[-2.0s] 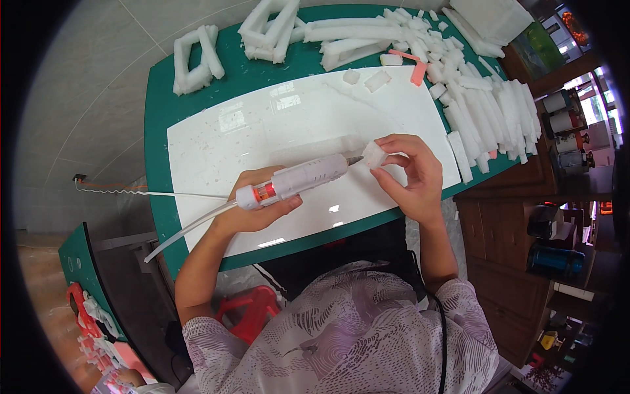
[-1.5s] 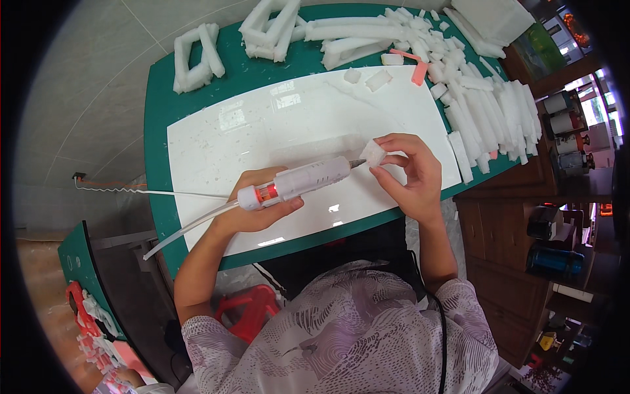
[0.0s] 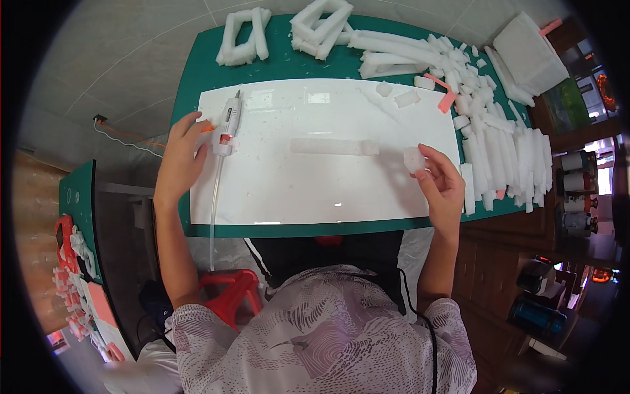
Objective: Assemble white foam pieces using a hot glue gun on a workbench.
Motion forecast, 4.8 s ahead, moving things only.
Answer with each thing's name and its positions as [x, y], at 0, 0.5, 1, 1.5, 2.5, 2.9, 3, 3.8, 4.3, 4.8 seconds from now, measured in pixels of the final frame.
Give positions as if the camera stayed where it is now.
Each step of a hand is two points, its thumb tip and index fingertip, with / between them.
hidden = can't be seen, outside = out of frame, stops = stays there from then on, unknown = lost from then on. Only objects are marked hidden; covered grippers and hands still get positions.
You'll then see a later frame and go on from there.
small white foam block: [413, 160] [401, 170] [369, 182] [366, 187] [357, 179] [334, 175] [332, 172] [310, 177] [311, 184] [311, 188]
white foam strip with end block: [334, 147] [335, 146] [349, 163] [356, 164] [367, 139] [367, 152] [365, 151] [352, 163] [356, 166] [356, 170]
left hand: [206, 148]/[210, 124] [295, 161]/[297, 133] [323, 189]/[323, 164] [337, 198]/[345, 172] [354, 206]/[344, 156] [342, 191]/[327, 156] [337, 187]/[321, 154] [311, 190]/[302, 156] [310, 201]/[301, 159] [310, 205]/[302, 166]
right hand: [417, 172]/[419, 146] [405, 183]/[410, 160] [376, 196]/[378, 168] [373, 201]/[373, 178] [360, 193]/[364, 178] [344, 196]/[345, 180] [345, 193]/[349, 177] [389, 193]/[396, 149] [388, 194]/[396, 153] [387, 197]/[397, 155]

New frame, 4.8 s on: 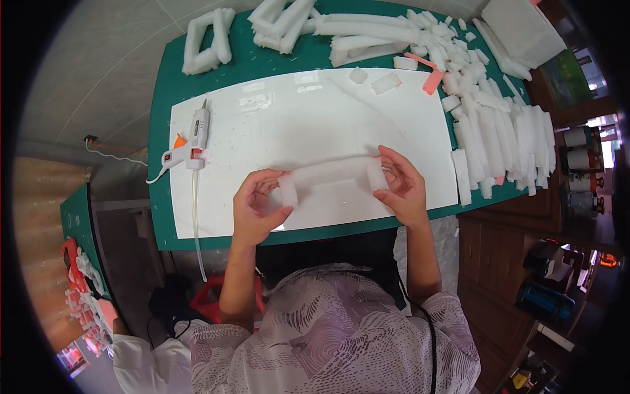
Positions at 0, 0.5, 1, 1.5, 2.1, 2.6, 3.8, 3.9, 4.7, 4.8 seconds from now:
right hand: [370, 194]/[379, 147] [372, 195]/[381, 149] [371, 196]/[380, 148] [370, 197]/[378, 154] [370, 195]/[377, 154] [371, 195]/[377, 155] [370, 195]/[376, 156] [370, 195]/[376, 156] [366, 193]/[372, 158] [366, 193]/[371, 158]

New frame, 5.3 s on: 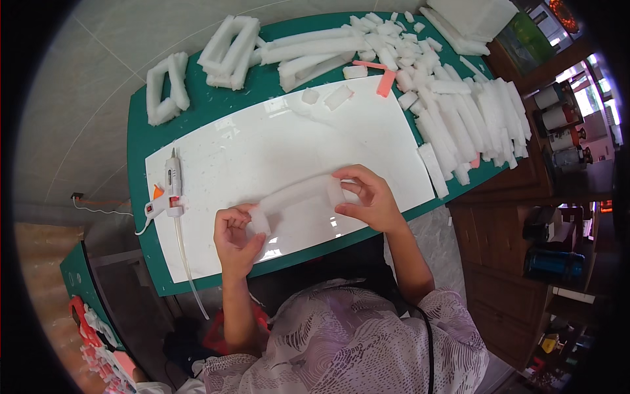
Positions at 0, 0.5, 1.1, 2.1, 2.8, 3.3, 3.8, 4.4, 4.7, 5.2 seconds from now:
white foam strip with end block: [293, 193] [293, 194] [293, 193] [294, 192] [296, 209] stops
left hand: [263, 234]/[240, 215] [263, 234]/[239, 216] [262, 233]/[239, 216] [269, 234]/[245, 215] [259, 225]/[250, 212] [253, 230]/[244, 211] [248, 239]/[237, 219] [244, 239]/[234, 219] stops
right hand: [336, 207]/[334, 174] [336, 211]/[334, 176] [336, 211]/[334, 176] [342, 211]/[339, 174] [342, 195]/[338, 174] [370, 177]/[366, 159] [449, 177]/[454, 165] [457, 183]/[466, 177] [459, 184]/[466, 176] [461, 185]/[466, 178]

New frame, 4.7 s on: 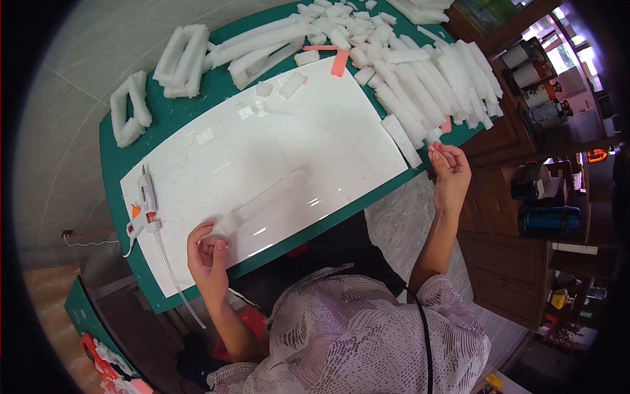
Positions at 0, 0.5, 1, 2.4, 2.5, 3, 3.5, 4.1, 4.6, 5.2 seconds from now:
plain white foam strip: [403, 141] [403, 141] [403, 141] [403, 141] [403, 141] [403, 141] [403, 141] [403, 141] [276, 194] [264, 193]
left hand: [220, 241]/[209, 226] [220, 241]/[209, 226] [219, 240]/[208, 225] [218, 241]/[209, 227] [219, 240]/[209, 226] [216, 240]/[206, 227] [215, 239]/[206, 226] [229, 240]/[214, 223] [237, 231]/[219, 210] [239, 226]/[225, 209]
right hand: [433, 152]/[438, 143] [435, 152]/[439, 145] [437, 151]/[437, 141] [420, 157]/[425, 144] [432, 155]/[437, 144] [441, 169]/[446, 145] [438, 171]/[444, 154] [415, 165]/[417, 152] [315, 185]/[302, 167] [297, 186]/[288, 169]

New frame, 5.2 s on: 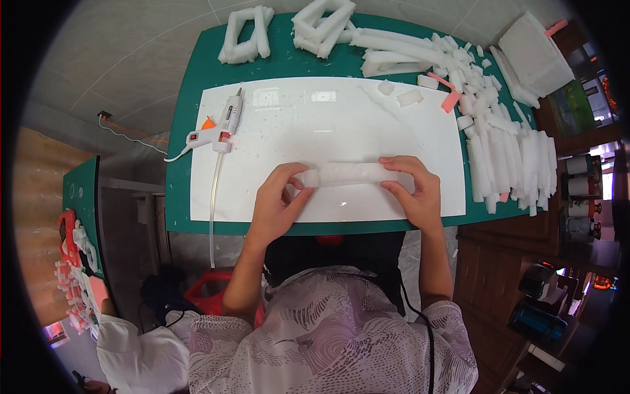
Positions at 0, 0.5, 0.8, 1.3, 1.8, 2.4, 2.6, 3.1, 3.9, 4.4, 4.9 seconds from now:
small white foam block: [309, 178] [309, 178] [309, 178] [309, 178] [309, 178] [309, 178] [309, 178] [309, 178] [309, 178] [336, 199] [331, 203]
white foam strip with end block: [360, 179] [360, 179] [360, 179] [360, 179] [360, 179] [360, 179] [360, 179] [360, 179] [360, 179] [373, 188] [369, 189]
plain white foam strip: [358, 172] [346, 174] [344, 175] [343, 176] [344, 175] [345, 175] [348, 172] [363, 169] [421, 142] [437, 141] [433, 136]
left hand: [308, 190]/[305, 168] [305, 189]/[302, 166] [304, 188]/[301, 165] [304, 188]/[300, 166] [305, 187]/[303, 165] [309, 190]/[308, 166] [308, 192]/[305, 164] [234, 257]/[214, 210] unknown
right hand: [383, 182]/[384, 163] [377, 185]/[379, 166] [376, 184]/[377, 167] [373, 185]/[374, 166] [379, 186]/[378, 170] [381, 185]/[381, 174] [380, 184]/[381, 170] [381, 185]/[386, 168] [424, 170]/[427, 155] [437, 171]/[438, 154] [434, 168]/[433, 152]

